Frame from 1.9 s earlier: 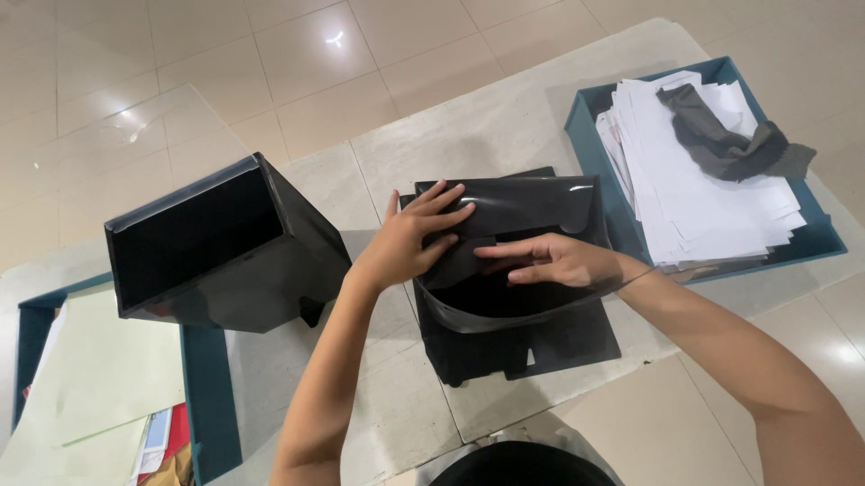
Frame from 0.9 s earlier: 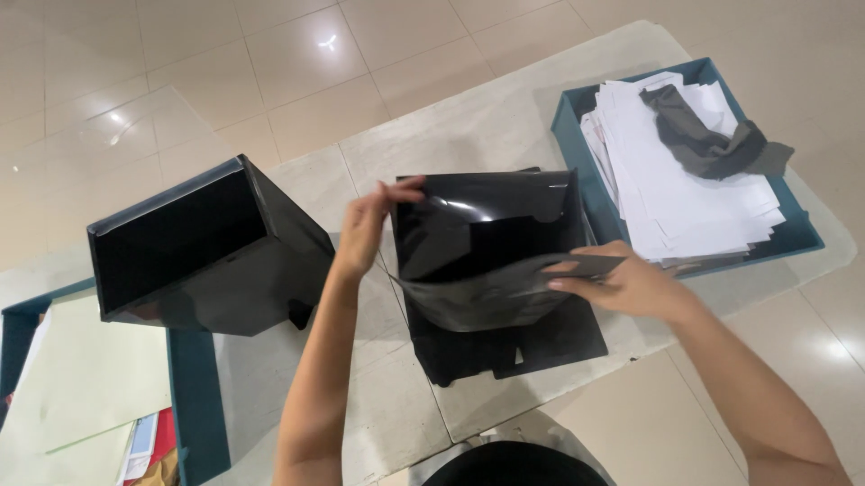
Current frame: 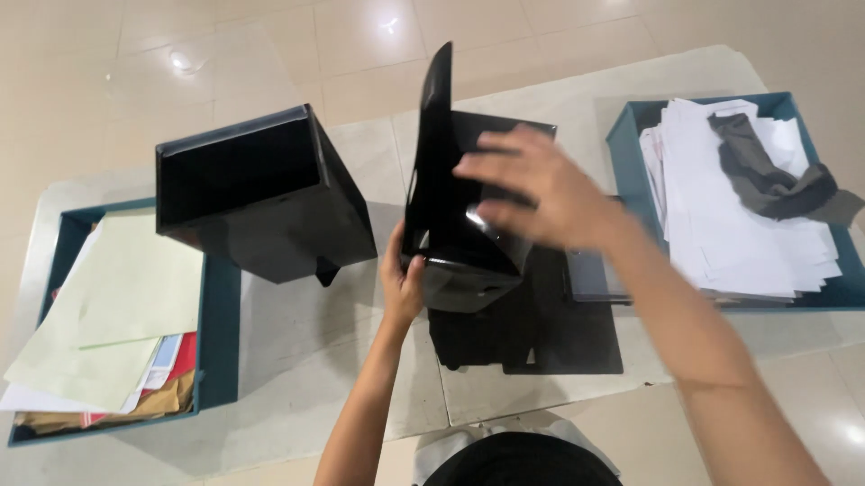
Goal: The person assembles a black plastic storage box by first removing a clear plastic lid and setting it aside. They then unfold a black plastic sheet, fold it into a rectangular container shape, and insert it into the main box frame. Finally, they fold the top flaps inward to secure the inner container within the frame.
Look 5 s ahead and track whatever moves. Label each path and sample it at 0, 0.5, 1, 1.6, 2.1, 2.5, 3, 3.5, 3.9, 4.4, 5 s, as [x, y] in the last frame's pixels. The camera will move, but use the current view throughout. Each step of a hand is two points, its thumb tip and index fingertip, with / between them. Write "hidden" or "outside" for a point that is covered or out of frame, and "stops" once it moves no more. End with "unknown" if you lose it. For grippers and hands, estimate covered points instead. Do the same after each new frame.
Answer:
black plastic folding box with curved flap: [473, 203] [494, 190] [495, 189] [494, 187] stops
left hand: [423, 256]/[404, 219] [412, 175]/[399, 164] [468, 229]/[430, 202] [470, 232]/[431, 198] [444, 215]/[437, 179] [429, 191]/[443, 165] [438, 175]/[449, 158] [438, 174]/[451, 157] [437, 182]/[457, 172] [443, 181]/[452, 175] [443, 182]/[451, 174]
right hand: [480, 206]/[462, 166] [502, 197]/[504, 186] [513, 188]/[512, 187] [504, 185]/[504, 184] [496, 193]/[502, 189] [487, 216]/[477, 191] [482, 242]/[464, 218] [472, 233]/[467, 187] [474, 237]/[487, 184] [472, 235]/[487, 192] [468, 231]/[481, 181]

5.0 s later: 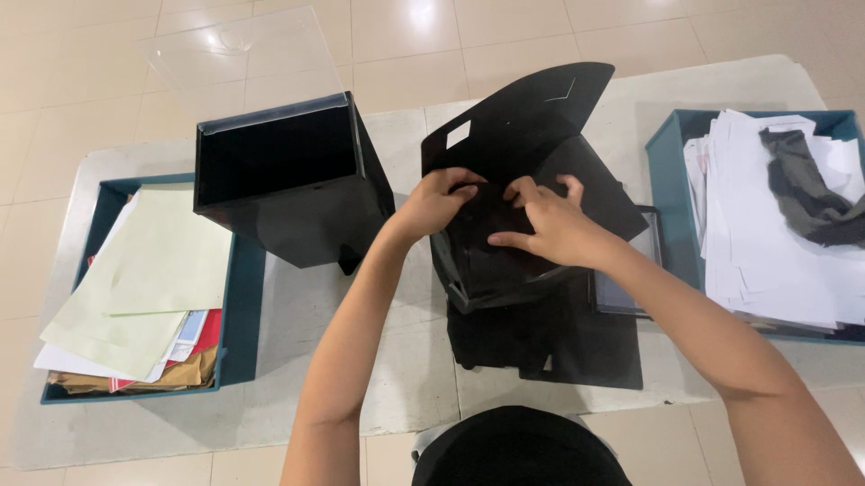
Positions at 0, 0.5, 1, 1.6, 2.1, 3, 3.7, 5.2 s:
black plastic folding box with curved flap: [520, 197] [526, 197] [539, 193] [532, 190] [557, 205] [545, 208] [550, 206] [559, 237]
left hand: [473, 191]/[482, 183] [494, 215]/[492, 167] [493, 250]/[454, 197] [462, 232]/[436, 195] [470, 234]/[449, 192] [512, 265]/[472, 201] [502, 260]/[480, 209] [509, 241]/[466, 202]
right hand: [494, 243]/[513, 194] [499, 232]/[518, 184] [498, 201]/[518, 163] [620, 191]/[597, 188] [630, 202]/[643, 172] [489, 170]/[492, 161] [502, 162]/[510, 148] [530, 225]/[523, 190]

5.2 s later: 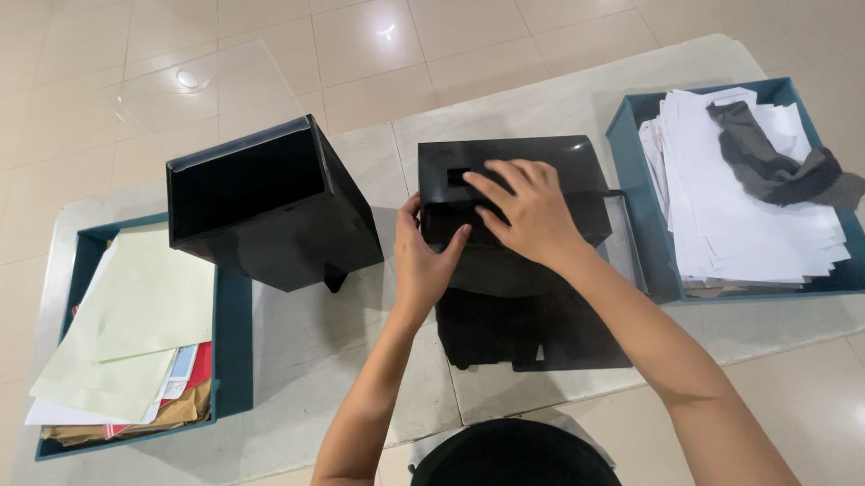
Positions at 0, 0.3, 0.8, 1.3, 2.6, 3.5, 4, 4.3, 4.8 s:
left hand: [466, 227]/[421, 196] [461, 224]/[426, 205] [465, 218]/[433, 203] [460, 218]/[433, 209] [449, 210]/[424, 188] [466, 206]/[431, 175] [451, 210]/[440, 182] [448, 209]/[438, 182] [457, 204]/[412, 169]
right hand: [482, 209]/[470, 176] [482, 192]/[473, 179] [484, 196]/[474, 184] [484, 201]/[474, 189] [482, 200]/[475, 189] [484, 200]/[476, 192] [481, 201]/[474, 194] [482, 198]/[474, 191] [480, 162]/[474, 155]

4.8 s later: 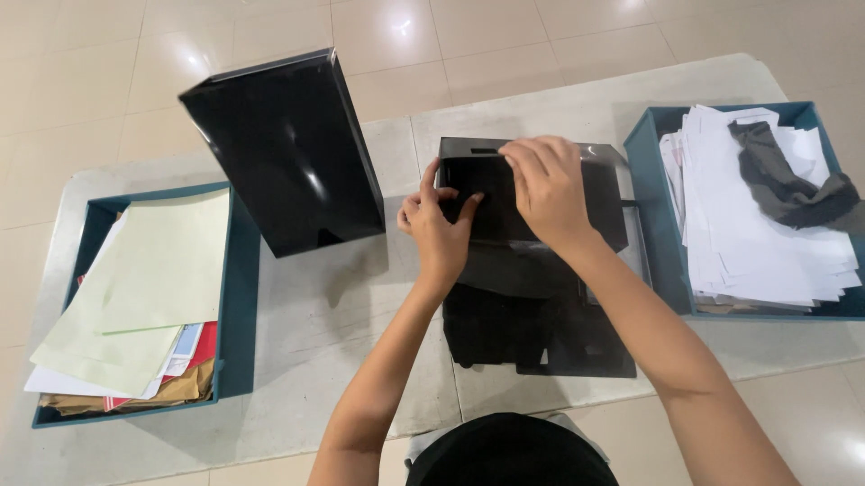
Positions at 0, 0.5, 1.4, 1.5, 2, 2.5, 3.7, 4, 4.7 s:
black plastic folding box with curved flap: [528, 216] [526, 220] [525, 216] [525, 216] [531, 215] [536, 204] stops
left hand: [479, 199]/[437, 160] [475, 206]/[460, 195] [477, 211]/[465, 197] stops
right hand: [510, 158]/[505, 151] [496, 175]/[499, 170] [479, 177]/[475, 182] [475, 188]/[480, 195] [486, 205]/[482, 210] [496, 169]/[492, 168] [506, 172]/[495, 164] [510, 158]/[511, 146] [478, 179]/[475, 188]

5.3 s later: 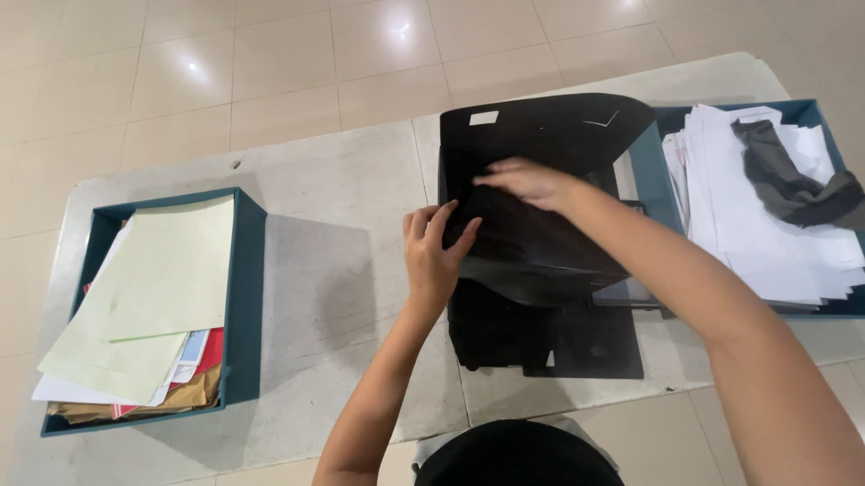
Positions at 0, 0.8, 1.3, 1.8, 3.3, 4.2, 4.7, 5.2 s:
black plastic folding box with curved flap: [532, 208] [550, 208] stops
left hand: [475, 223]/[454, 202] [496, 245]/[493, 202] [503, 232]/[494, 194] [499, 234]/[483, 197] [491, 229]/[480, 195] [490, 225]/[486, 192] [485, 214]/[458, 169] [486, 256]/[470, 186]
right hand: [480, 180]/[476, 180] [504, 166]/[499, 157] [502, 187]/[501, 162] [487, 187]/[485, 171] [487, 165]/[487, 163] [499, 164]/[492, 157] [505, 154]/[506, 162] [509, 151]/[504, 153]

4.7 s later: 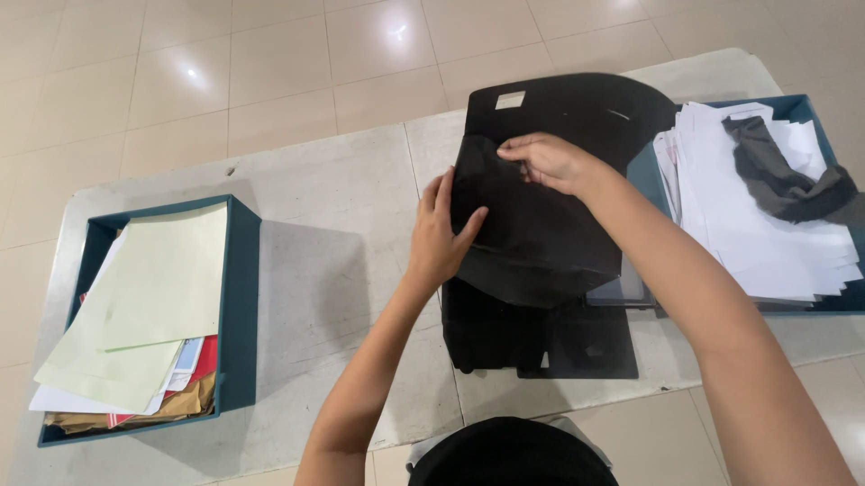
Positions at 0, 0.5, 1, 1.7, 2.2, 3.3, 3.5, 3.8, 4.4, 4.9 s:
black plastic folding box with curved flap: [543, 200] [543, 200] [545, 201] [546, 203] [543, 203] [541, 218] stops
left hand: [479, 212]/[451, 168] [482, 254]/[463, 184] [486, 249]/[458, 183] [489, 251]/[473, 191] [485, 249]/[481, 196] [484, 246]/[454, 190] stops
right hand: [500, 151]/[500, 159] [503, 148]/[498, 150] [492, 175]/[499, 143] [502, 191]/[487, 152] [499, 173]/[496, 145] [503, 210]/[494, 194] [495, 211]/[499, 190] [496, 216]/[509, 190] [490, 201]/[506, 181] [488, 206]/[511, 180]

